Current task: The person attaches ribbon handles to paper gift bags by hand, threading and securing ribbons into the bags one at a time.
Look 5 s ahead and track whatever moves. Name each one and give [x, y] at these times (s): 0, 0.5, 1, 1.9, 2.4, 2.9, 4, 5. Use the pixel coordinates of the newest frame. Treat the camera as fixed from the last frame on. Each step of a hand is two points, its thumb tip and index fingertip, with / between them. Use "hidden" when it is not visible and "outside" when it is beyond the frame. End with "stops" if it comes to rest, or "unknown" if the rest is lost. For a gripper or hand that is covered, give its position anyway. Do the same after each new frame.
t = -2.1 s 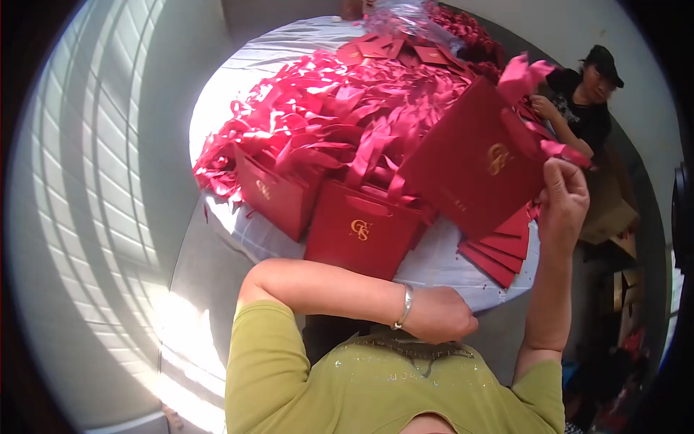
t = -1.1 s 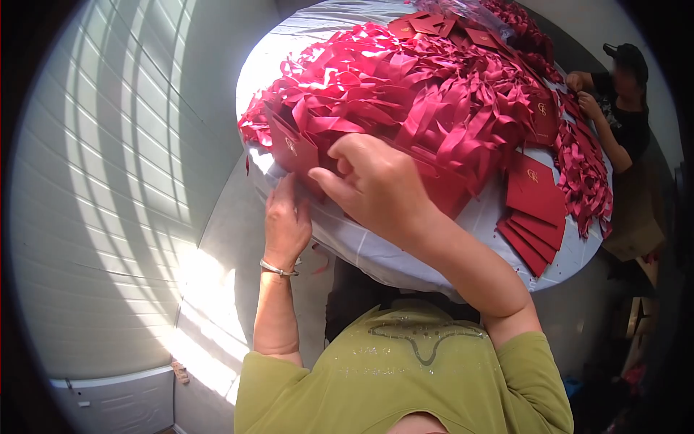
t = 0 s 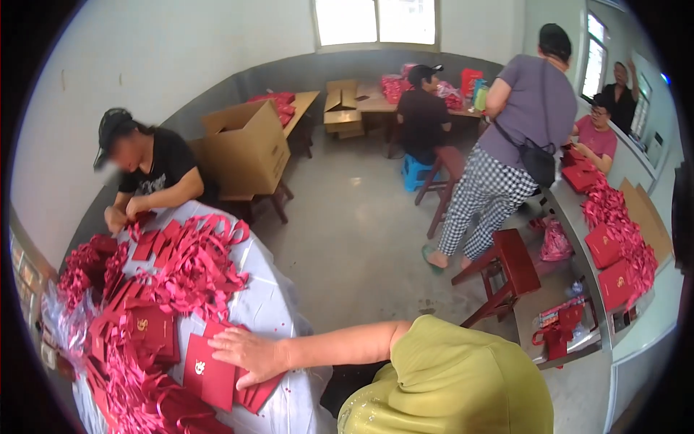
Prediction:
red paper gift bag: [211, 371] [211, 371] [211, 371] [206, 369] [223, 377] [219, 375] [225, 388] [288, 415]
left hand: outside outside outside outside outside outside outside [264, 404]/[254, 408]
right hand: [244, 387]/[215, 355] [232, 382]/[220, 359] [235, 402]/[204, 376] [246, 383]/[211, 357] [262, 392]/[224, 368] [258, 390]/[224, 367] [272, 396]/[230, 380] [265, 384]/[244, 368]

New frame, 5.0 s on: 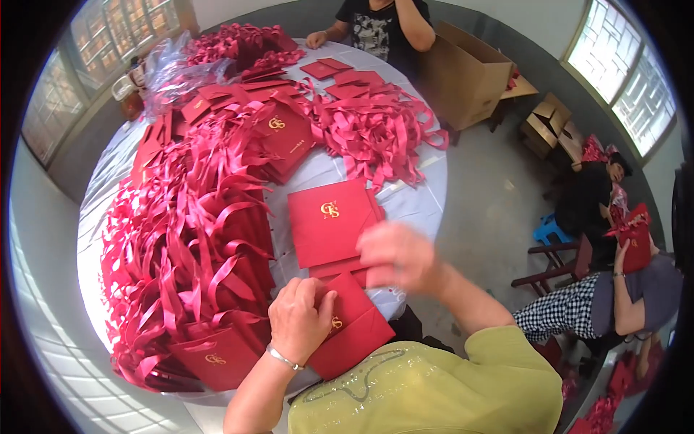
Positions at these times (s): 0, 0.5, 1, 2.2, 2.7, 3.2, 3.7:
pink satin ribbon: hidden [385, 169] [363, 65] [354, 283] [342, 293] [333, 292] [335, 298]
left hand: [331, 294]/[319, 291] [334, 297]/[321, 292] [332, 299]/[318, 288] [332, 301]/[338, 298] [327, 297]/[338, 294] stops
right hand: [365, 286]/[367, 258] [392, 163]/[387, 157] outside [358, 287]/[359, 280] [354, 296]/[347, 291] [345, 297]/[344, 293] [340, 297]/[341, 287]

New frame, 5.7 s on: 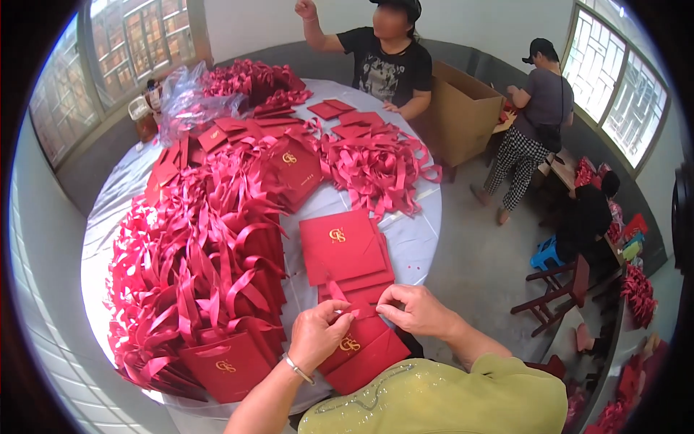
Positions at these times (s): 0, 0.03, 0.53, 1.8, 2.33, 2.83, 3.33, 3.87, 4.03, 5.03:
red paper gift bag: [358, 349] [357, 347] [358, 344] [354, 349] [355, 350] [370, 340] [367, 345] [364, 347] stops
pink satin ribbon: [352, 307] [353, 306] [372, 312] [346, 308] [329, 302] [361, 295] [346, 301] [349, 302] stops
left hand: [350, 316]/[347, 307] [349, 315]/[346, 307] [352, 310]/[350, 303] [348, 314]/[344, 308] [334, 321]/[335, 315] [333, 323]/[335, 315] [330, 327]/[335, 329] stops
right hand: [379, 310]/[381, 306] [378, 309]/[381, 305] [410, 325]/[404, 314] [404, 254]/[398, 252] [348, 312]/[346, 304] [378, 300]/[376, 295] [366, 324]/[361, 317] [357, 328]/[355, 324] [359, 322]/[358, 319] [354, 333]/[357, 332]

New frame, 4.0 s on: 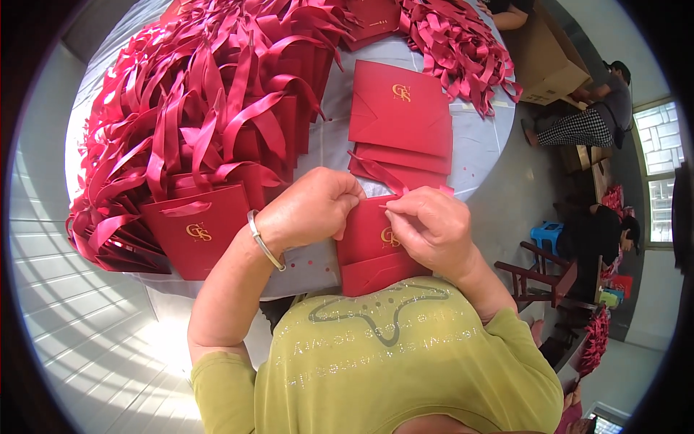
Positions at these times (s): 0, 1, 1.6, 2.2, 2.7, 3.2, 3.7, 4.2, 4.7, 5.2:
red paper gift bag: [384, 244] [381, 246] [382, 246] [393, 248] [396, 247] [396, 250] [396, 249] [403, 253] stops
pink satin ribbon: [390, 182] [391, 183] [386, 179] [426, 207] [424, 206] [409, 212] [420, 236] [403, 281] [399, 279] [411, 219]
left hand: [350, 201]/[355, 209] [354, 199]/[355, 208] [353, 199]/[355, 208] [367, 229]/[377, 208] [370, 228]/[379, 211] [371, 224]/[368, 214] [369, 225]/[372, 222] [370, 240]/[384, 236] [360, 245]/[375, 237] [374, 241]/[388, 231]
right hand: [392, 211]/[396, 206] [380, 223]/[387, 224] [369, 217]/[377, 214] [437, 159]/[429, 154] [436, 211]/[432, 191] [435, 223]/[437, 228] [401, 177]/[397, 191] [379, 225]/[363, 215] [367, 215]/[362, 199] [388, 161]/[388, 156]

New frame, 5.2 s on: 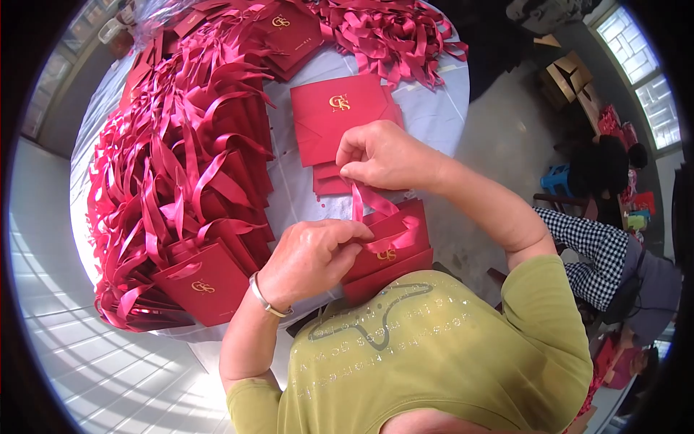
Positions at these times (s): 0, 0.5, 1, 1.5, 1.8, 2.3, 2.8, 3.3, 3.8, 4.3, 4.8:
red paper gift bag: [385, 253] [384, 255] [386, 257] [385, 259] [387, 262] [388, 263] [386, 261] [388, 262] [415, 231] [360, 194] [362, 199]
pink satin ribbon: [385, 217] [385, 235] [388, 237] [387, 238] [382, 222] [371, 205] [368, 187] [372, 192] [381, 173] [305, 155] [302, 154]
left hand: [354, 250]/[364, 236] [351, 245]/[350, 225] [351, 247]/[348, 228] [350, 247]/[347, 232] [353, 247]/[355, 230] [354, 249]/[361, 233] [353, 243]/[356, 227] [344, 231]/[345, 214] [355, 220]/[339, 205] [293, 180]/[290, 178] [300, 199]/[312, 181]
right hand: [347, 170]/[347, 165] [337, 183]/[342, 173] [340, 188]/[338, 173] [343, 189]/[340, 176] [342, 174]/[333, 164] [347, 140]/[349, 137] [401, 148]/[408, 139] [438, 245]/[418, 246] [452, 237]/[447, 224] [374, 249]/[358, 214] [355, 254]/[347, 227]

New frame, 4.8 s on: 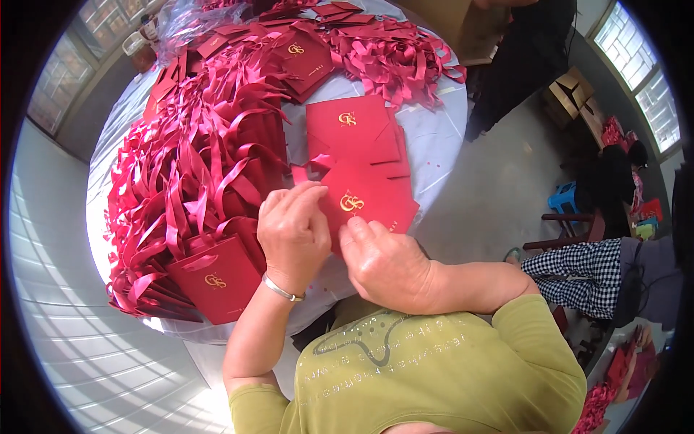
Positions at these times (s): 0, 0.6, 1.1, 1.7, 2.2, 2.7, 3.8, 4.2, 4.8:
red paper gift bag: [365, 208] [358, 233] [360, 237] [365, 242] [361, 251] [360, 255] [359, 255] [362, 261] [366, 269]
pink satin ribbon: [312, 167] [306, 182] [309, 186] [308, 190] [316, 190] [315, 193] [316, 193] [322, 200] [324, 202]
pink satin ribbon: hidden hidden [429, 102] [404, 145] [406, 146] [410, 168] [406, 161] [396, 226] [410, 232]
left hand: [310, 207]/[321, 191] [331, 217]/[329, 195] [329, 222]/[329, 201] [339, 216]/[327, 201] [347, 219]/[337, 207] [342, 218]/[347, 219] [344, 219]/[354, 215] [366, 228]/[359, 219] [370, 234]/[353, 228]
right hand: [360, 261]/[352, 234] [406, 136]/[409, 133] [434, 118]/[441, 117] [431, 181]/[425, 171] [412, 194]/[416, 157] [377, 222]/[369, 213] [352, 221]/[357, 212] [367, 207]/[361, 206] [360, 229]/[355, 221]

